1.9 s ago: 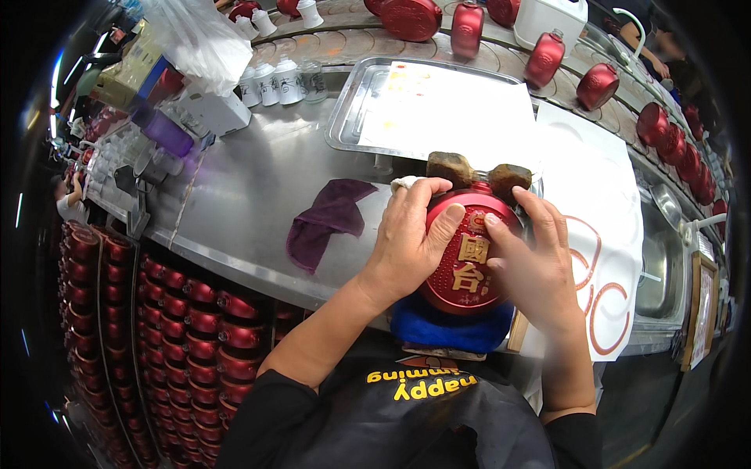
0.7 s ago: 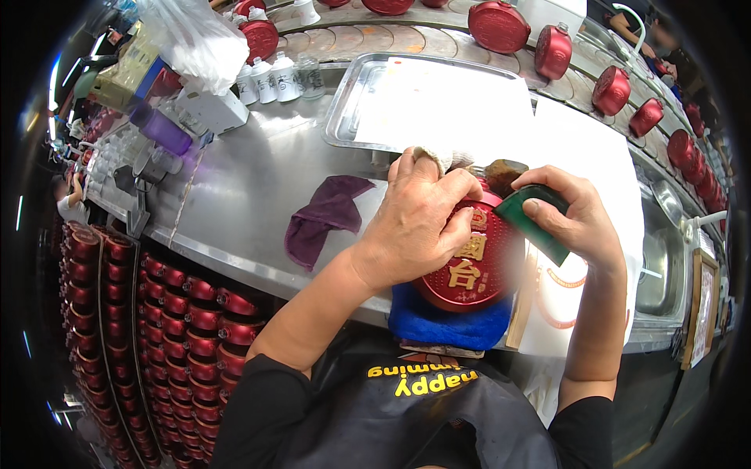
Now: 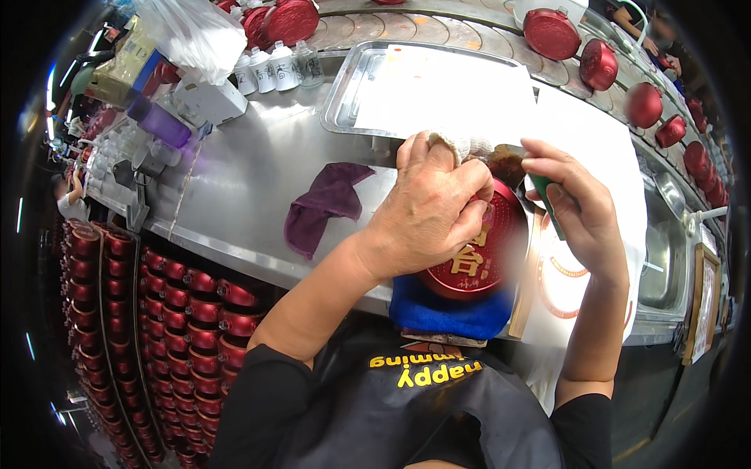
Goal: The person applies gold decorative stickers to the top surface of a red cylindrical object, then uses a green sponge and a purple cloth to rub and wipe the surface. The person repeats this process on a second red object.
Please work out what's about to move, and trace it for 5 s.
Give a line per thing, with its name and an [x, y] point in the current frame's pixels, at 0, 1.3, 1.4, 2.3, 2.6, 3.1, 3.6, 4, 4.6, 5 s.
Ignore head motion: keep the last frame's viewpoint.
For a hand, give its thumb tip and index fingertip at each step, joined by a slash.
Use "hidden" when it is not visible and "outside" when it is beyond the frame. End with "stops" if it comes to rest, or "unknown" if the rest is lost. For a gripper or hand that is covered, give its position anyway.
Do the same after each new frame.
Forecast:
green plastic scraper: [544, 199] hidden hidden [475, 230] [486, 224] [517, 233] [517, 252] [517, 266] stops
left hand: [478, 205]/[479, 194] [469, 255]/[434, 180] [466, 239]/[434, 175] [452, 282]/[459, 229] [455, 238]/[456, 172] [446, 302]/[470, 284] [437, 293]/[391, 228] [425, 290]/[383, 227] stops
right hand: [539, 193]/[525, 172] [510, 207]/[505, 186] [512, 218]/[500, 190] [492, 240]/[489, 232] [502, 244]/[498, 233] [511, 256]/[508, 250] [485, 299]/[478, 291] [604, 232]/[602, 223] [570, 202]/[566, 193] [575, 213]/[575, 206]

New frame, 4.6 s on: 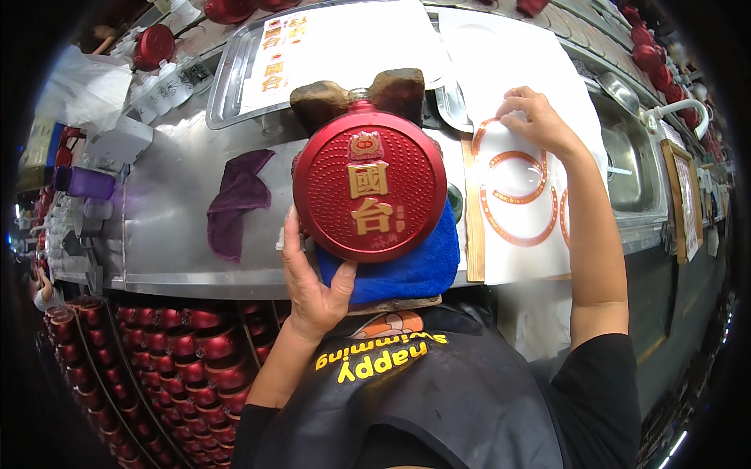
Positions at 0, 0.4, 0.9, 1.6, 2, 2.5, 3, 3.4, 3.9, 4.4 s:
gold ring-shaped sticker: [498, 120] [501, 113] [519, 105] hidden [407, 207] [194, 98] [261, 87] [264, 94] [274, 99] [274, 103]
left hand: [355, 259]/[289, 208] [354, 260]/[288, 209] [353, 262]/[287, 211] [376, 170]/[351, 109] [419, 145]/[407, 142] [337, 118]/[322, 124] [328, 133]/[315, 138] [325, 134]/[310, 142] [322, 138]/[308, 146] [321, 139]/[309, 146]
right hand: [504, 120]/[497, 112] [513, 130]/[511, 123] [513, 125]/[519, 122] [481, 90]/[490, 84] [456, 179]/[468, 162] [412, 119]/[427, 117] [407, 121]/[426, 119] [403, 119]/[421, 118] [405, 142]/[386, 108] [401, 156]/[386, 113]

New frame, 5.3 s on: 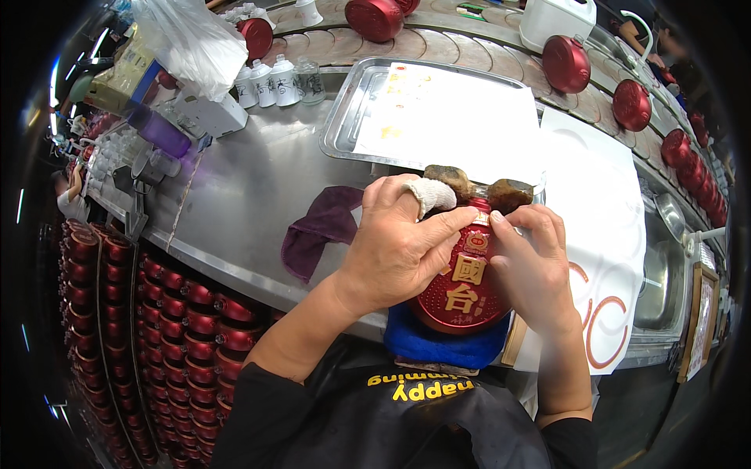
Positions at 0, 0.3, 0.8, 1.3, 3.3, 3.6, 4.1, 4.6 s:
gold ring-shaped sticker: [480, 218] [476, 217] [449, 220] [449, 220] [439, 231] [438, 231] [447, 222] [438, 228]
left hand: [451, 239]/[474, 210] [450, 245]/[461, 210] [436, 250]/[417, 235] [426, 240]/[413, 247] [410, 275]/[407, 282] [417, 293]/[406, 282] [420, 267]/[426, 234] [419, 297]/[406, 251]
right hand: [490, 256]/[495, 219] [490, 256]/[494, 217] [481, 253]/[478, 215] [481, 250]/[475, 213] [476, 250]/[468, 212] stops

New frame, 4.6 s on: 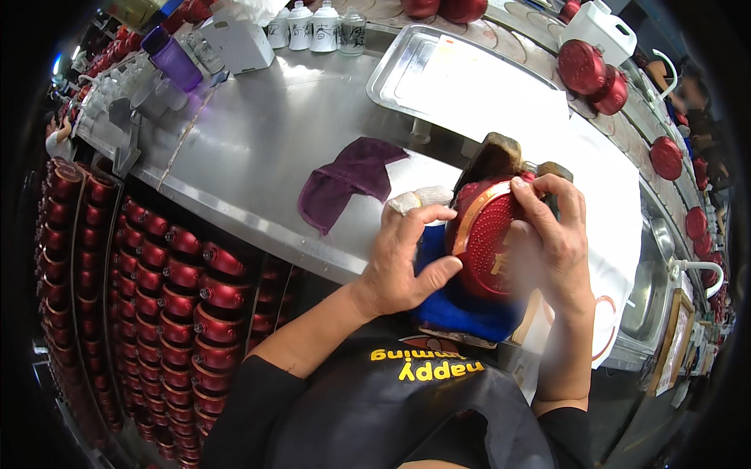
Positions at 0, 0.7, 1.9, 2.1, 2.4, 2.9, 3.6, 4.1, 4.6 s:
gold ring-shaped sticker: [488, 195] [486, 196] [487, 195] [488, 194] [488, 194] [508, 188] [550, 214] [553, 225] [548, 224]
left hand: [462, 259]/[455, 211] [460, 273]/[451, 265] [448, 285]/[459, 250] [459, 290]/[463, 243] [457, 277]/[457, 226] [476, 286]/[480, 205] [534, 239]/[547, 184] [539, 238]/[552, 189] [527, 242]/[535, 198]
right hand: [515, 223]/[518, 185] [519, 218]/[519, 183] [518, 220]/[519, 185] [517, 221]/[520, 185] [518, 221]/[519, 182] [529, 228]/[538, 185] [554, 248]/[553, 247] [559, 253]/[552, 265] [551, 258]/[548, 266]

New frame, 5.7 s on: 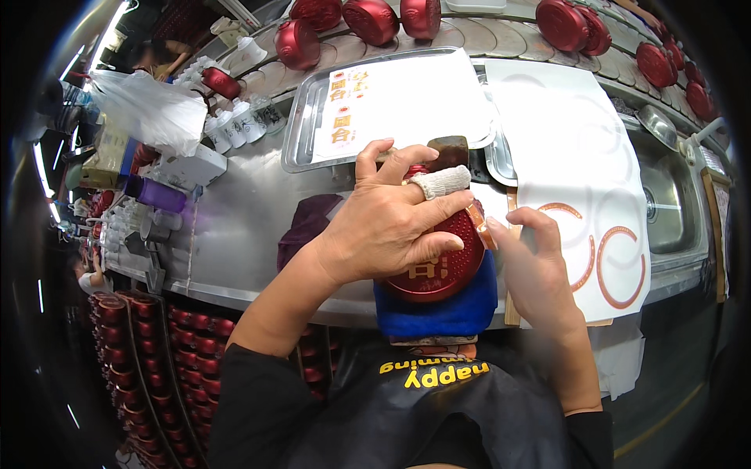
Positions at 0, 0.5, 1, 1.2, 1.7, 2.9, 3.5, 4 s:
gold ring-shaped sticker: [478, 220] [481, 233] [483, 249] [479, 256] [422, 180] stops
left hand: [459, 249]/[463, 193] [467, 260]/[474, 205] [471, 267]/[479, 218] [470, 280]/[481, 229] [470, 352]/[451, 315] [447, 289]/[447, 285] [398, 300]/[400, 298] [385, 296]/[379, 284]
right hand: [513, 258]/[492, 222] [492, 267]/[493, 245] [481, 287]/[485, 281] [476, 292]/[479, 284] [514, 272]/[505, 249] [490, 291]/[474, 260] [487, 302]/[465, 276] [476, 314]/[445, 290]

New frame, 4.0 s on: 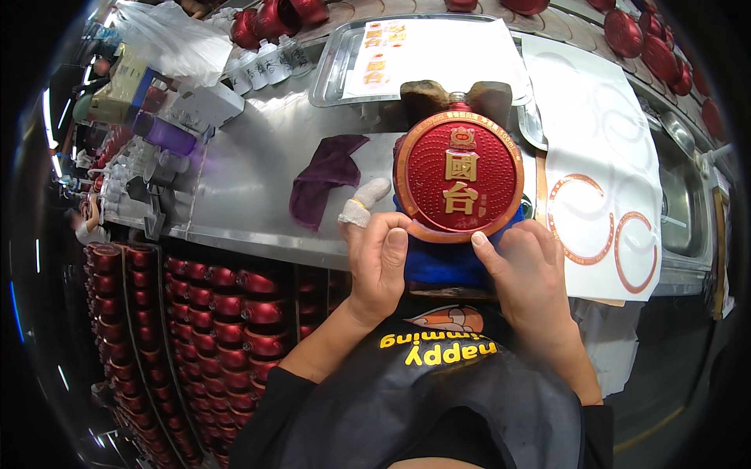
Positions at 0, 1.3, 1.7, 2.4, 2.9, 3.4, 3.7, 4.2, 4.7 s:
left hand: [415, 234]/[405, 225] [439, 234]/[397, 185] [466, 240]/[391, 167] [463, 242]/[391, 167] [465, 242]/[388, 165] [472, 243]/[386, 163] [468, 239]/[386, 163] [461, 241]/[388, 164] [447, 239]/[397, 162]
right hand: [501, 270]/[476, 237] [497, 243]/[530, 188] [474, 237]/[528, 166] [484, 231]/[521, 164] [479, 233]/[518, 161] [475, 239]/[516, 161] [483, 235]/[511, 167] [501, 222]/[507, 172] [488, 230]/[518, 164]

